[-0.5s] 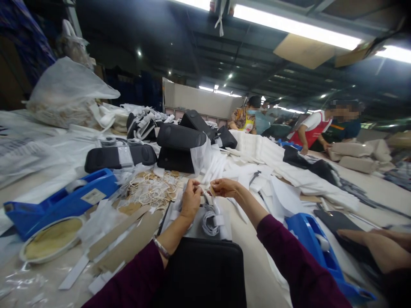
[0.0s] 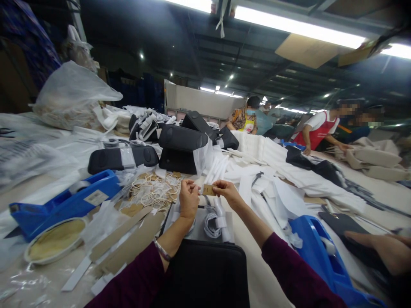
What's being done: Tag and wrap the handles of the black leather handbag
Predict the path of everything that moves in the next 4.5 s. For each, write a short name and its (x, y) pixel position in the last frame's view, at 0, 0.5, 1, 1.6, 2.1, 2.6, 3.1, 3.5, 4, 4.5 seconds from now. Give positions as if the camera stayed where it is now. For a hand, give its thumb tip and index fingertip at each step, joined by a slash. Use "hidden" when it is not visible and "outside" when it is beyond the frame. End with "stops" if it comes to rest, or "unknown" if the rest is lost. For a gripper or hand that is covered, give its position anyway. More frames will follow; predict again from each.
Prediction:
brown paper hang tag: (208, 190) (206, 192) (204, 189) (205, 193) (203, 195) (207, 191) (221, 193) (233, 194) hidden hidden
left hand: (198, 186)/(193, 183) (198, 187)/(192, 184) (200, 191)/(203, 185) (200, 191)/(201, 188) (199, 197)/(202, 188) (203, 191)/(203, 183) (203, 201)/(212, 196) (203, 207)/(214, 206) (202, 205)/(205, 208) (200, 206)/(203, 206)
right hand: (213, 189)/(214, 188) (212, 192)/(210, 190) (208, 192)/(205, 190) (207, 193)/(210, 192) (208, 200)/(205, 199) (206, 199)/(204, 196) unknown

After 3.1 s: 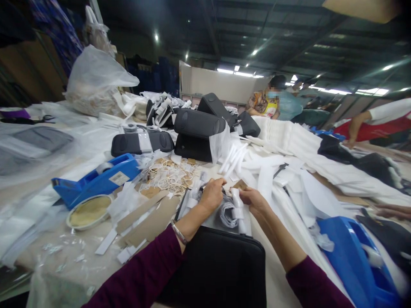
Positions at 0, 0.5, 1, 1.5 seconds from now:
brown paper hang tag: (239, 182) (252, 185) hidden hidden
left hand: (218, 189)/(228, 184) (218, 195)/(230, 195) (217, 193)/(220, 196) (215, 193)/(218, 194)

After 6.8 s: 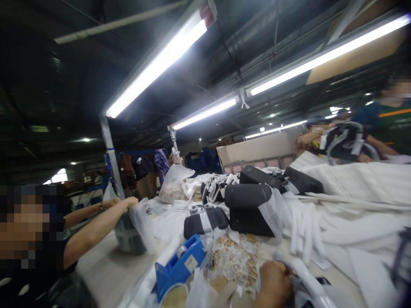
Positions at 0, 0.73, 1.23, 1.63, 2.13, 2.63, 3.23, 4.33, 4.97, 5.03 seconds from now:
white tissue paper strip: hidden hidden hidden outside outside (293, 282) (288, 284) outside outside outside

